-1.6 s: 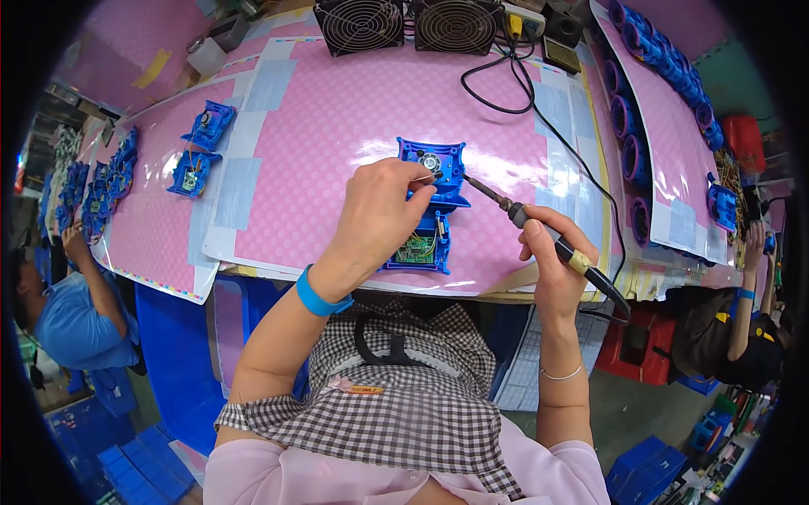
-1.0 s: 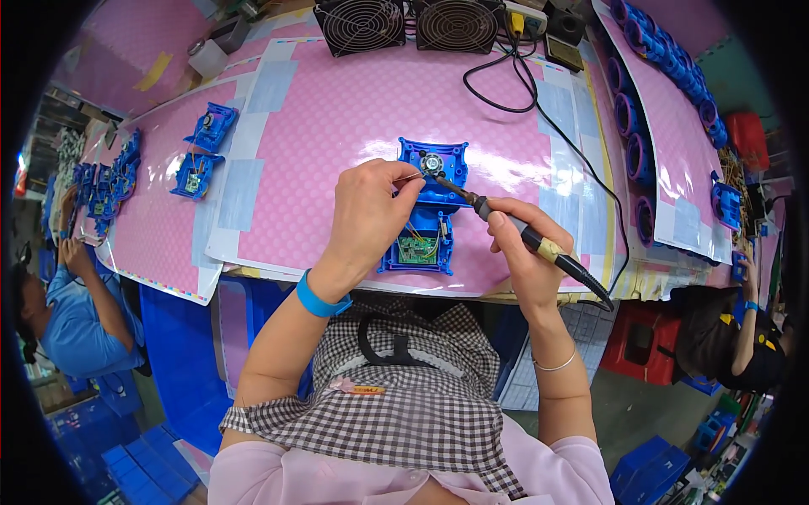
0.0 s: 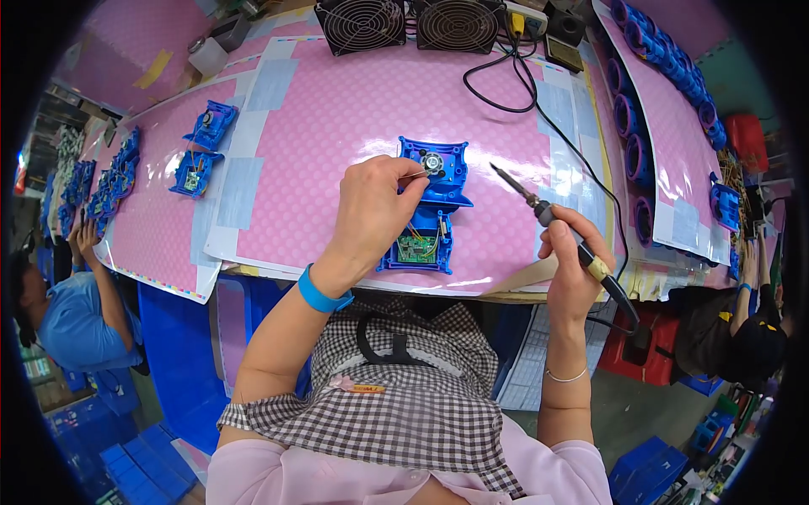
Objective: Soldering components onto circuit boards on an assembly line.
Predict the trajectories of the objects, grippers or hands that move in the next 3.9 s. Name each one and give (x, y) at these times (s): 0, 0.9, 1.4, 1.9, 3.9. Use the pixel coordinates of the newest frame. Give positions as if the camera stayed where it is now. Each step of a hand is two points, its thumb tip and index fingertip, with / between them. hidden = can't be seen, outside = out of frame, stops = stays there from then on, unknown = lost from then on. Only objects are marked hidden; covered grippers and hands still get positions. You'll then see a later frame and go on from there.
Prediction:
soldering iron: (564, 232) (722, 214) (694, 180) (518, 224) hidden
blue housing half with speaker: (434, 170) (300, 133) (213, 139) stops
blue housing half with circuit board: (420, 244) (280, 160) (190, 189) stops
blue housing half with speaker: (726, 206) (722, 200) (679, 138) (442, 214) (432, 174)
blue housing half with circuit board: hidden (713, 201) (653, 129) (413, 200) (408, 244)
thin solder wire: (415, 175) hidden hidden (402, 211) (407, 181)
left hand: (421, 180)/(418, 171) (279, 163)/(274, 150) (237, 180)/(234, 215) (408, 224)/(396, 218) (394, 187)/(396, 175)
right hand: (555, 222)/(553, 208) (709, 187)/(733, 205) (647, 153)/(692, 148) (491, 237)/(494, 235) unknown

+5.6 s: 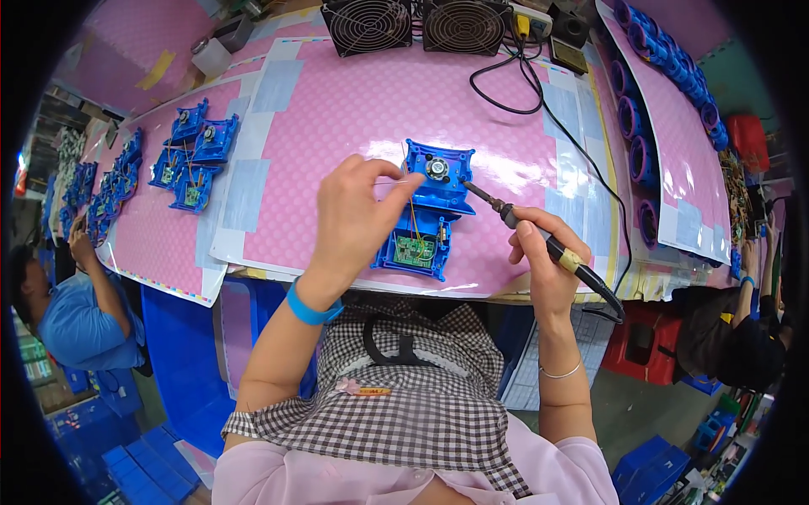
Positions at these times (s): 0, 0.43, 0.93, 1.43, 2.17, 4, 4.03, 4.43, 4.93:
soldering iron: (537, 236) (540, 240) (541, 240) (530, 237) (535, 240) (540, 243) (536, 243) (516, 236) (547, 236)
thin solder wire: (393, 182) (383, 189) (377, 166) (430, 190) hidden (424, 186) (423, 184) stops
left hand: (410, 181)/(396, 174) (396, 184)/(393, 180) (413, 183)/(400, 177) (428, 192)/(431, 182) (430, 193)/(432, 185) (427, 189)/(427, 178) (423, 187)/(423, 176) (420, 186)/(417, 176) (418, 187)/(415, 177)
right hand: (522, 224)/(516, 210) (526, 230)/(520, 215) (527, 230)/(521, 215) (515, 228)/(510, 213) (520, 229)/(515, 213) (522, 232)/(517, 215) (520, 231)/(515, 214) (499, 225)/(493, 209) (532, 224)/(528, 206)

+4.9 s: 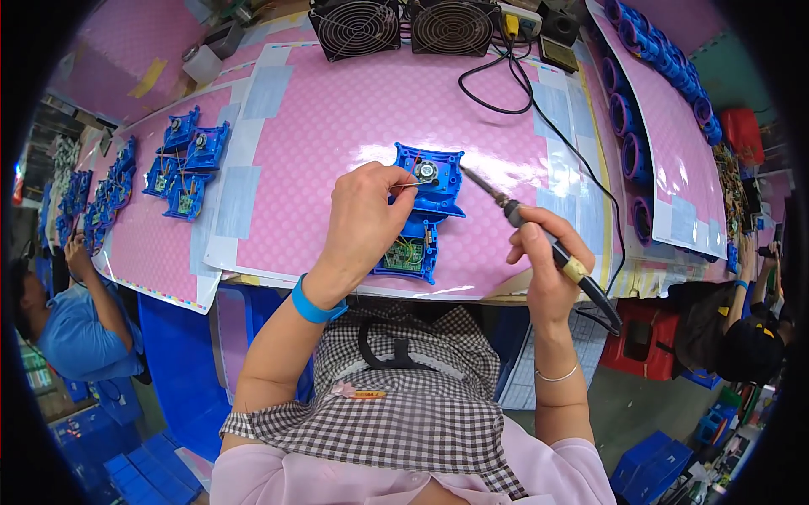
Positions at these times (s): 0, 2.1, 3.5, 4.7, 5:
soldering iron: (542, 237) (450, 193) (526, 251) (538, 246) (531, 244)
blue housing half with speaker: hidden (401, 171) (441, 180) stops
blue housing half with circuit board: hidden (426, 235) (420, 253) stops
left hand: (411, 190)/(408, 180) (294, 205)/(299, 203) (396, 192)/(406, 180) (427, 196)/(434, 183) (435, 193)/(440, 179)
right hand: (527, 225)/(522, 208) (428, 206)/(433, 172) (511, 243)/(508, 222) (520, 234)/(518, 216) (516, 235)/(511, 217)

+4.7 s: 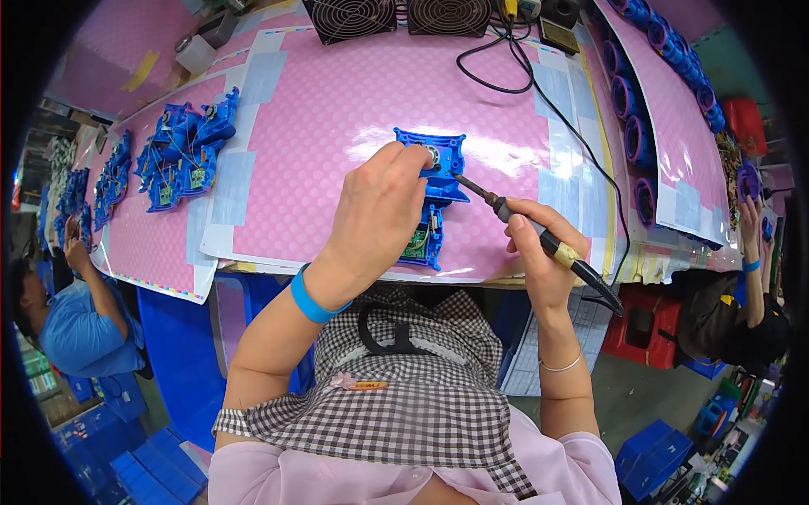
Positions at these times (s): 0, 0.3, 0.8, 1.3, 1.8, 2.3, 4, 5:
soldering iron: (533, 230) (526, 228) (536, 224) (530, 229) (529, 229) (537, 236) hidden (514, 228)
thin solder wire: hidden hidden (399, 165) hidden hidden hidden (417, 179) (411, 175)
left hand: (415, 179)/(422, 166) (425, 176)/(429, 162) (414, 168)/(404, 157) (418, 185)/(421, 175) (421, 187)/(425, 179) (422, 187)/(424, 178) (422, 182)/(421, 170) (412, 178)/(412, 167)

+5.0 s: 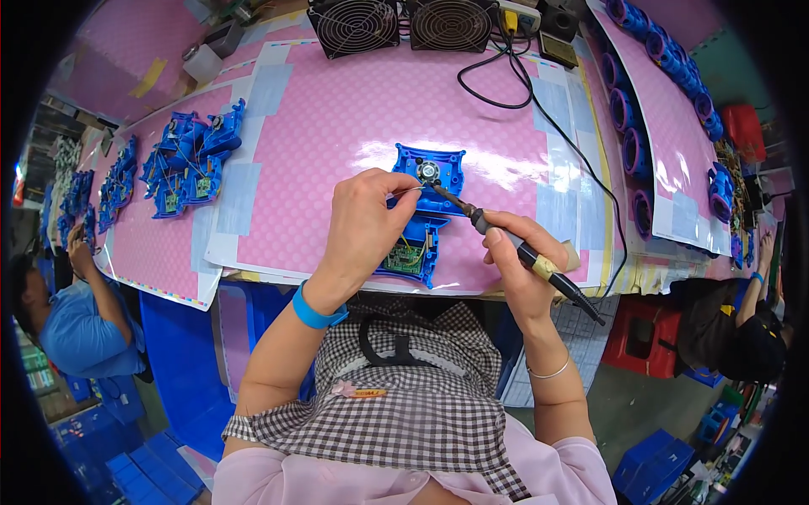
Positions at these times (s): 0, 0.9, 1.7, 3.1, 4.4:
soldering iron: (512, 241) (559, 242) (332, 158) (494, 173) (512, 220)
blue housing half with speaker: (720, 193) (720, 193) (720, 193) (395, 193) (358, 133)
blue housing half with circuit board: hidden hidden hidden (429, 223) (450, 215)
thin solder wire: (412, 189) (414, 189) hidden (372, 217) (393, 182)
left hand: (413, 192)/(413, 181) (417, 192)/(416, 182) (218, 244)/(234, 240) (377, 225)/(366, 224) (381, 156)/(362, 146)
right hand: (492, 232)/(489, 214) (545, 237)/(540, 214) (301, 186)/(324, 151) (449, 182)/(467, 176) (477, 213)/(495, 221)

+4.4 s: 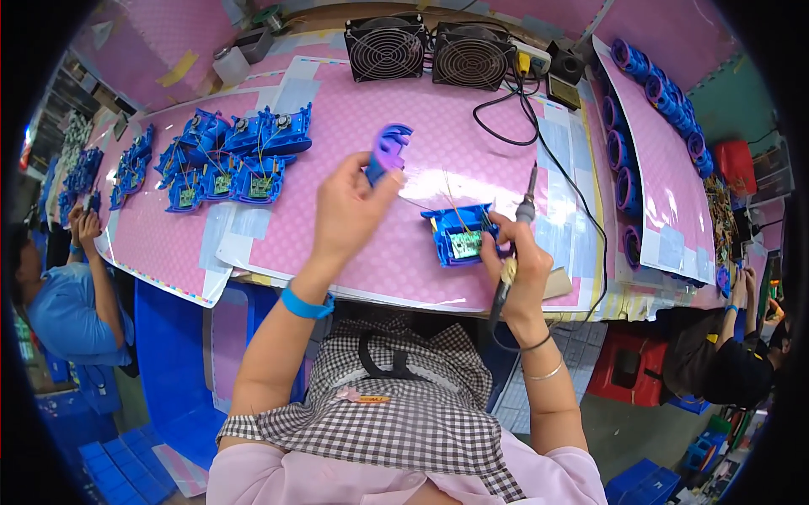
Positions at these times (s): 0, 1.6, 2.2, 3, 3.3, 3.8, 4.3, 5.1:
soldering iron: (516, 245) (496, 262) (511, 267) (510, 259) (509, 259) (519, 258) stops
blue housing half with speaker: (388, 153) (430, 196) stops
blue housing half with circuit board: (463, 236) (409, 262) stops
thin solder wire: (412, 202) (407, 202) (393, 173) hidden hidden (377, 184) (419, 206) hidden
left hand: (405, 176)/(387, 166) (389, 205)/(395, 197) (402, 209)/(409, 198) (418, 204)/(429, 200) (422, 207)/(430, 199) (371, 190)/(369, 188) (424, 208)/(422, 199) (425, 214)/(426, 206)
right hand: (485, 237)/(501, 244) (478, 255)/(477, 238) (492, 257)/(490, 242) (494, 251)/(492, 237) (492, 251)/(489, 238) (502, 249)/(499, 235) (493, 252)/(491, 238) (499, 253)/(497, 239)

